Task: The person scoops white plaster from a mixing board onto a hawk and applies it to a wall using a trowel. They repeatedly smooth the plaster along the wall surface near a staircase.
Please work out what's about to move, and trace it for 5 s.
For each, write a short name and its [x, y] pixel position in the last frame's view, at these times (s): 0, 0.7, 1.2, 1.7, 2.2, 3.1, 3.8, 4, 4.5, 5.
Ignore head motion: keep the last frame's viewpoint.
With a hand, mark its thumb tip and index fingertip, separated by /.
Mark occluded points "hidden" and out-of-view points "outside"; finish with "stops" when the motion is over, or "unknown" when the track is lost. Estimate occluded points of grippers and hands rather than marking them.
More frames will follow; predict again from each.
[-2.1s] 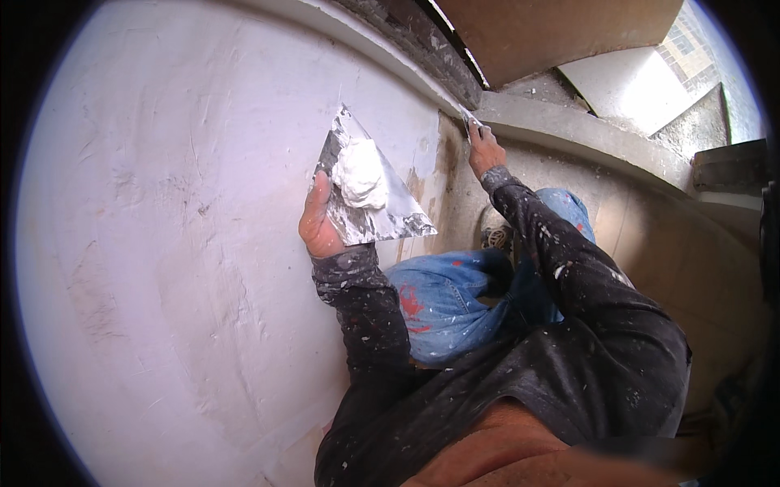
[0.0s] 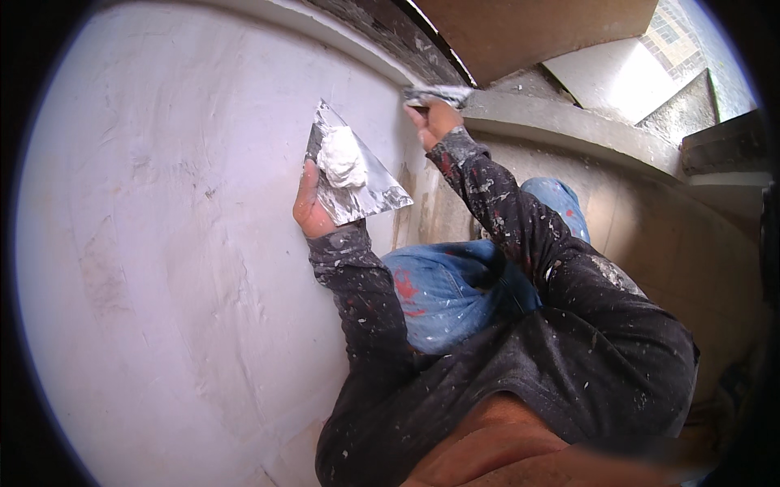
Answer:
wide metal hawk blade with plaster: [347, 170] [382, 138] [382, 139] [367, 141] [353, 150] [350, 163] [356, 154] stops
small metal trowel: [439, 95] [429, 83] [469, 120] [477, 84] [477, 111] [423, 114] [466, 119] [448, 106] [482, 119] [452, 111]
left hand: [309, 154]/[327, 128] [335, 131]/[353, 109] [339, 132]/[361, 108] [323, 136]/[341, 111] [307, 152]/[322, 125] [305, 161]/[319, 135] [308, 154]/[322, 127] stops
right hand: [427, 103]/[426, 98] [485, 97]/[438, 79] [521, 113]/[462, 111] [518, 85]/[475, 67] [470, 126]/[471, 121] [420, 128]/[436, 110] [461, 113]/[465, 116] [441, 107]/[446, 110] [486, 112]/[483, 111] [448, 94]/[448, 97]

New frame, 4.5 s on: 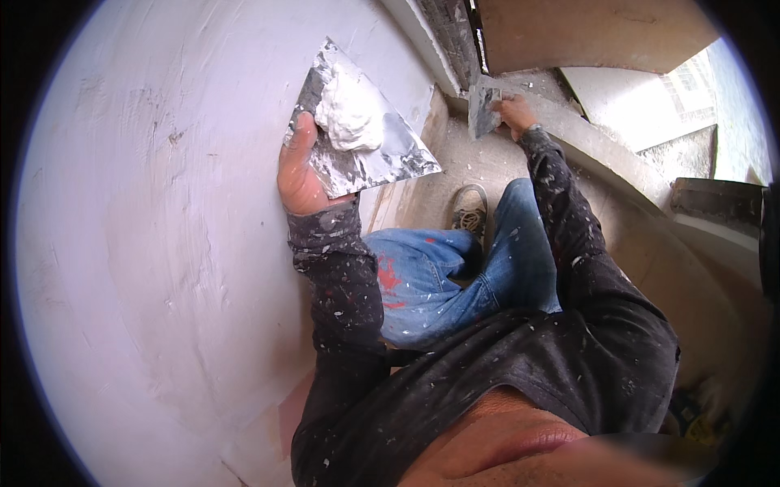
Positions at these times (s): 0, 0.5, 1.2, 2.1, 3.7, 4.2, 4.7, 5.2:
wide metal hawk blade with plaster: [355, 128] [360, 129] [361, 133] [364, 136] [316, 166] [342, 134] [398, 132] [411, 137]
small metal trowel: [484, 108] [454, 94] [468, 110] [450, 77] [436, 102] [478, 95] [498, 88] [484, 114]
left hand: [303, 117]/[325, 87] [304, 119]/[328, 89] [300, 123]/[324, 92] [297, 125]/[322, 94] [296, 122]/[318, 88] [295, 121]/[318, 91] [349, 107]/[376, 88] [374, 109]/[396, 96]
right hand: [490, 103]/[486, 101] [454, 76]/[454, 79] [473, 103]/[471, 103] [443, 66]/[443, 73] [444, 94]/[449, 88] [475, 123]/[467, 114] [550, 99]/[506, 77] [534, 135]/[487, 132]

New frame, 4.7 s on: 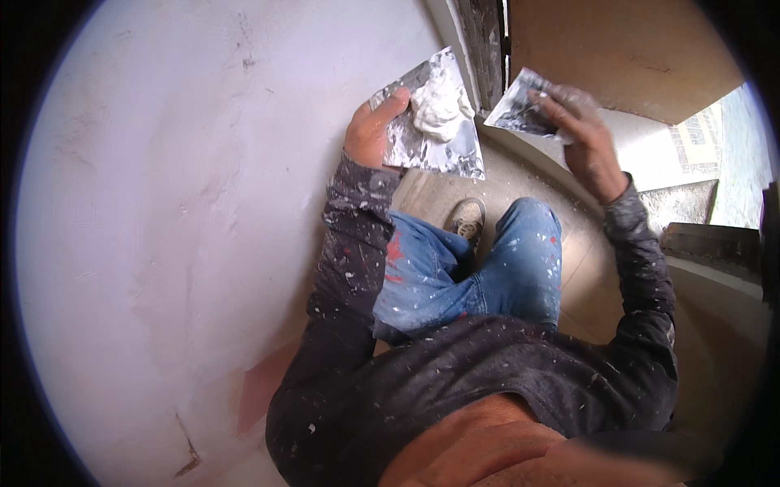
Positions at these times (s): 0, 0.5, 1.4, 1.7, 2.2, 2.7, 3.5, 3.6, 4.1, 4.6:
wide metal hawk blade with plaster: [436, 122] [445, 129] [399, 108] [396, 109] [397, 110] [394, 114] [396, 116] [392, 116] [403, 111] [429, 108]
small metal trowel: [524, 106] [510, 123] [473, 72] [480, 103] [478, 80] [487, 94] [483, 120] [480, 119] [487, 89] [470, 104]
left hand: [402, 90]/[425, 82] [421, 98]/[439, 94] [363, 88]/[378, 70] [364, 90]/[378, 72] [363, 92]/[378, 73] [360, 95]/[374, 75] [356, 97]/[373, 77] [361, 92]/[378, 72] [352, 95]/[363, 80] [391, 86]/[413, 76]
right hand: [565, 124]/[533, 98] [547, 148]/[509, 138] [457, 91]/[471, 55] [463, 116]/[481, 88] [454, 97]/[474, 63] [466, 113]/[487, 83] [479, 126]/[482, 124] [481, 121]/[484, 122] [500, 90]/[495, 90] [506, 145]/[476, 126]

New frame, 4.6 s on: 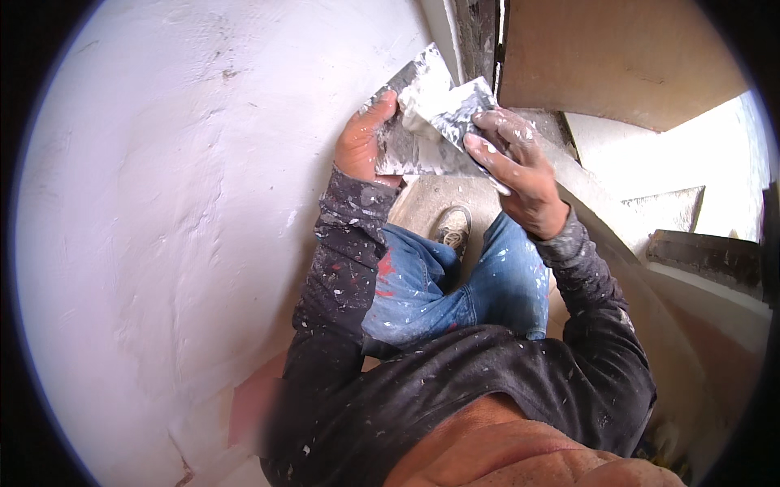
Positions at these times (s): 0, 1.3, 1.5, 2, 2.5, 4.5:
wide metal hawk blade with plaster: [420, 119] [398, 122] [388, 119] stops
small metal trowel: [464, 116] [508, 155] [500, 106] [461, 54] [467, 71] [462, 100]
left hand: [381, 96]/[404, 85] [380, 100]/[395, 94] [357, 99]/[374, 87] stops
right hand: [499, 158]/[472, 139] [541, 174]/[511, 163] [509, 133]/[501, 103] [448, 74]/[455, 40] [452, 92]/[463, 57] [449, 116]/[460, 87]

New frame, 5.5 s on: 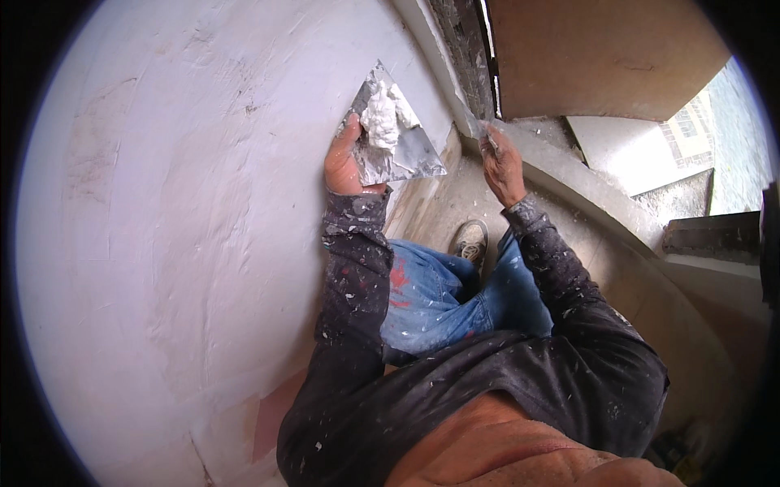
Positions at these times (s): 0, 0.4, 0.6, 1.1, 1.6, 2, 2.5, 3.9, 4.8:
wide metal hawk blade with plaster: [390, 134] [389, 133] [387, 135] [385, 135] [392, 132] [384, 127] [363, 136] [350, 141] [364, 133]
small metal trowel: [478, 130] [478, 151] [475, 128] [461, 93] [484, 71] [463, 99] [450, 68] [459, 89] [464, 128]
left hand: [349, 119]/[367, 102] [348, 118]/[368, 99] [345, 120]/[365, 102] [344, 121]/[363, 101] [354, 118]/[376, 101] [350, 118]/[365, 103] [340, 121]/[354, 113] [328, 127]/[337, 111] [331, 120]/[344, 110]
right hand: [488, 143]/[486, 122] [495, 139]/[486, 137] [492, 122]/[480, 121] [481, 90]/[471, 93] [504, 67]/[488, 56] [481, 127]/[465, 98] [433, 86]/[436, 53] [445, 105]/[450, 73] [482, 123]/[473, 122]

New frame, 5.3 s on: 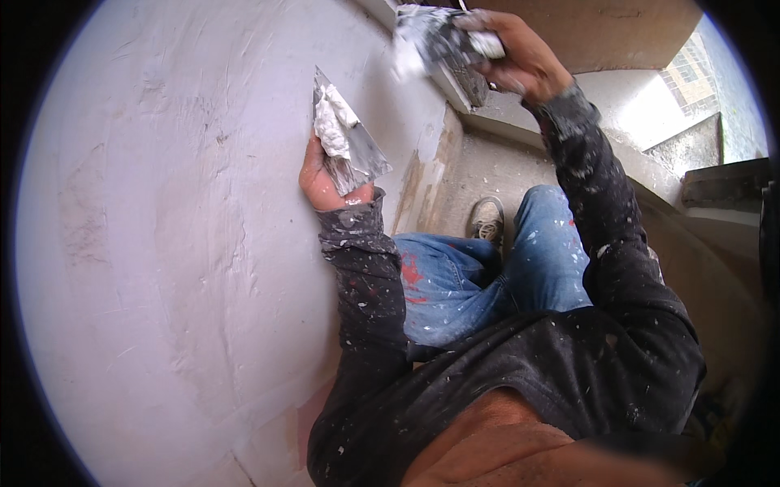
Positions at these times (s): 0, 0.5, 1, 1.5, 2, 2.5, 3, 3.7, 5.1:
wide metal hawk blade with plaster: [345, 136] [361, 128] [395, 125] [373, 122] [367, 132] [368, 122] [392, 130] [414, 142] [358, 154]
small metal trowel: [436, 41] [498, 131] [468, 65] [503, 118] [463, 108] [423, 55] [422, 78] [456, 91] [431, 50]
left hand: [308, 133]/[318, 117] [318, 130]/[330, 105] [351, 118]/[371, 100] [325, 114]/[342, 93] [315, 127]/[330, 103] [317, 121]/[333, 94] [343, 119]/[370, 96] [373, 119]/[395, 108] [312, 145]/[326, 119]
right hand: [470, 29]/[458, 33] [497, 127]/[496, 126] [502, 104]/[473, 80] [508, 118]/[503, 113] [461, 91]/[462, 96] [423, 21]/[421, 30] [491, 103]/[439, 94] [516, 94]/[472, 123] [423, 75]/[419, 41]

